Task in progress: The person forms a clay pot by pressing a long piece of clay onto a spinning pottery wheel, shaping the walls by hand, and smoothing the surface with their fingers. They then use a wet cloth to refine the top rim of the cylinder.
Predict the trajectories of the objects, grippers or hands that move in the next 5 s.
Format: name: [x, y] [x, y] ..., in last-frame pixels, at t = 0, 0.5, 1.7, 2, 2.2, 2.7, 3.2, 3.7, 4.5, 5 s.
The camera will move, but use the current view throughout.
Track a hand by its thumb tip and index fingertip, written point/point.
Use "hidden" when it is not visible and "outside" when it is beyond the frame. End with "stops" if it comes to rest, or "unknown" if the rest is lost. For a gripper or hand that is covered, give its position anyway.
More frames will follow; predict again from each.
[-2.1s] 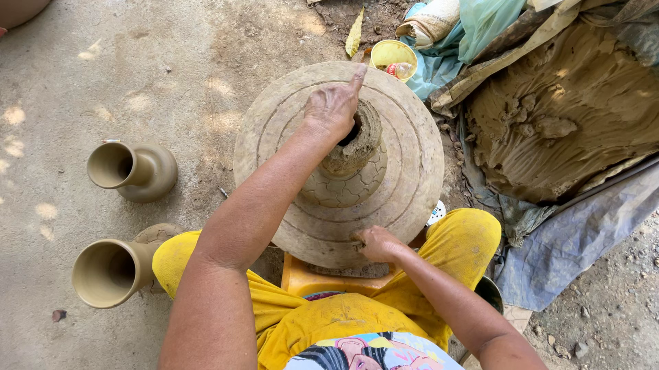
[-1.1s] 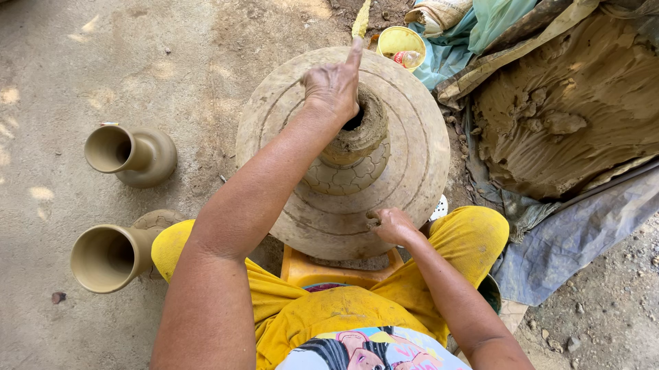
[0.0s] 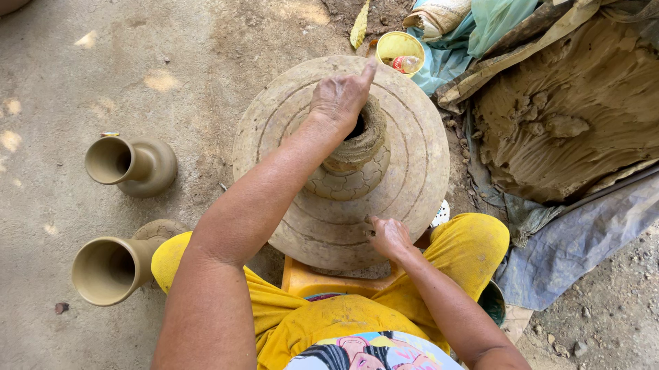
left hand: [349, 91]/[368, 57] [343, 91]/[361, 59] [350, 96]/[369, 66] [357, 118]/[356, 55] [349, 101]/[371, 59] [349, 111]/[371, 61] [353, 118]/[375, 53] [350, 108]/[402, 44] [348, 116]/[375, 71] [356, 124]/[370, 65]
right hand: [371, 237]/[372, 219] [377, 232]/[384, 219] [387, 211]/[398, 197] [382, 224]/[391, 209] [375, 234]/[383, 217] [370, 218]/[376, 205] [381, 224]/[391, 207] stops

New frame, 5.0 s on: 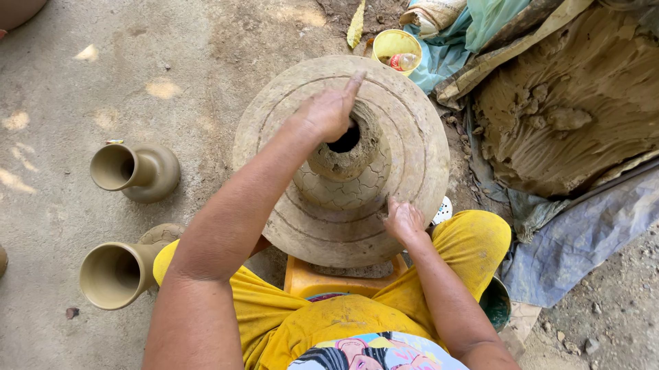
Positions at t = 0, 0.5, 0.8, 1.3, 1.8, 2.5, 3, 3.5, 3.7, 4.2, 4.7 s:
left hand: [349, 123]/[360, 64] [330, 110]/[370, 56] [331, 108]/[346, 68] [320, 120]/[332, 67] [332, 128]/[339, 52] [348, 142]/[379, 118] [364, 153]/[390, 126] [372, 143]/[391, 106] [374, 135]/[386, 97] [370, 154]/[379, 103] [378, 173]/[399, 136]
right hand: [384, 218]/[392, 204] [387, 220]/[394, 205] [388, 214]/[397, 202] [384, 220]/[399, 209] [369, 234]/[381, 208] [399, 180]/[403, 168] [386, 142]/[384, 135] [381, 164]/[384, 157] [372, 181]/[375, 171] [380, 178]/[378, 181] [385, 177]/[398, 107]

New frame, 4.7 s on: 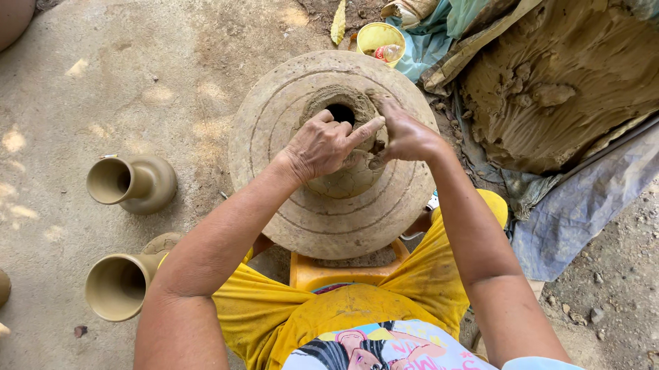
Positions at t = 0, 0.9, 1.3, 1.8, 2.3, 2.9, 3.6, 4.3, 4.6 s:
round pottery wheel: [334, 207] [333, 205] [335, 199] [339, 200] [319, 201] [329, 201] [334, 202] stops
wet clay pot with rough rim: [340, 146] [332, 137] [346, 137] [358, 143] [351, 138] [350, 139] [338, 137] stops
left hand: [366, 157]/[382, 117] [363, 120]/[382, 81] [375, 142]/[378, 90] [350, 132]/[372, 111] [363, 136]/[365, 96] [356, 157]/[375, 118] [358, 124]/[377, 89] [368, 147]/[376, 96] [340, 127]/[369, 105]
right hand: [374, 162]/[380, 92] [361, 173]/[371, 158] [345, 219]/[332, 206] [557, 174]/outside [393, 158]/[432, 149] [417, 143]/[426, 127] [377, 136]/[375, 117] [351, 201]/[338, 180] [376, 147]/[380, 136]

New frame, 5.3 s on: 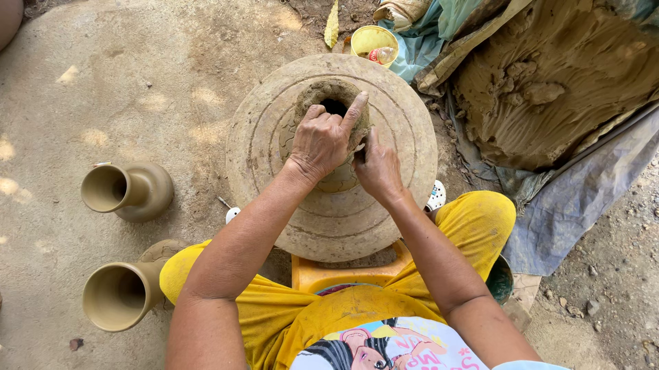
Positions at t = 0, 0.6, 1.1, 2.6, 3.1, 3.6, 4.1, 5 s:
round pottery wheel: [332, 207] [335, 203] [332, 207] [329, 211] [336, 213] [328, 226] stops
wet clay pot with rough rim: [329, 137] [334, 140] [332, 143] [324, 147] [322, 155] [335, 151] [335, 151] [324, 144]
left hand: [339, 126]/[362, 89] [367, 155]/[369, 101] [339, 134]/[363, 104] [337, 132]/[363, 99] [348, 149]/[336, 104] [253, 185]/[239, 164] [240, 168]/[255, 137] [313, 107]/[312, 78]
right hand: [361, 156]/[368, 137] [294, 230]/[287, 191] [380, 151]/[382, 141] [351, 171]/[362, 145] [296, 239]/[302, 223] [628, 194]/[631, 168] [517, 114]/[553, 88] [363, 109]/[359, 90]

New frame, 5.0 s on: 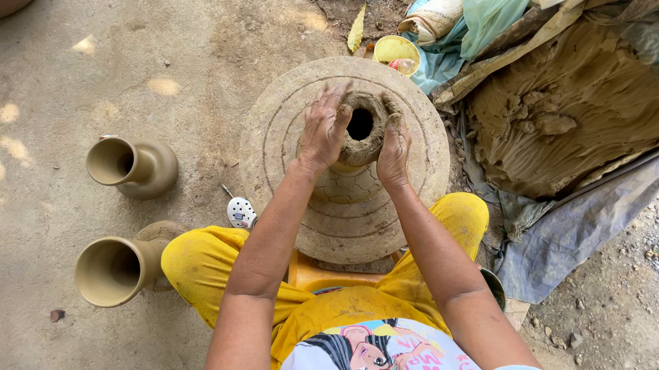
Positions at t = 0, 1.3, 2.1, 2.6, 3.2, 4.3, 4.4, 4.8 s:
left hand: [350, 108]/[348, 82] [371, 182]/[328, 149] [359, 170]/[339, 151] [347, 163]/[337, 151] [367, 178]/[325, 139] [347, 125]/[332, 99] [346, 126]/[331, 99] [302, 98]/[324, 70]
right hand: [393, 118]/[389, 100] [317, 141]/[318, 128] [315, 140]/[310, 129] [321, 163]/[326, 149] [396, 165]/[397, 154] [396, 139]/[395, 134] [393, 147]/[392, 143] [379, 185]/[381, 184]

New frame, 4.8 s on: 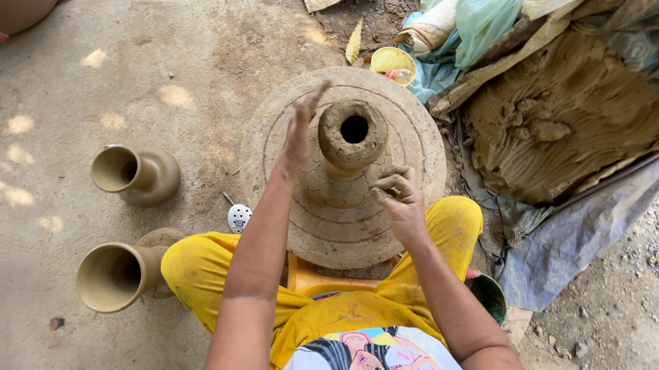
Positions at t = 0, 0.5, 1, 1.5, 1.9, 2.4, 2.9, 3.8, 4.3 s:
wet clay pot with rough rim: [348, 152] [351, 153] [352, 153] [349, 155] [340, 154] [339, 152] [342, 155] [341, 165] [341, 165]
left hand: [296, 105]/[319, 79] [349, 168]/[330, 88] [362, 169]/[322, 102] [363, 176]/[301, 134] [374, 170]/[317, 140] [373, 174]/[313, 139] [365, 179]/[322, 113] [278, 149]/[249, 113] [219, 168]/[198, 147]
right hand: [373, 190]/[375, 189] [437, 166]/[449, 159] [579, 171]/[583, 165] [476, 143]/[478, 124] [350, 140]/[334, 125] [378, 147]/[375, 148] [371, 116]/[370, 95] [400, 101]/[387, 94] [518, 157]/[550, 152]

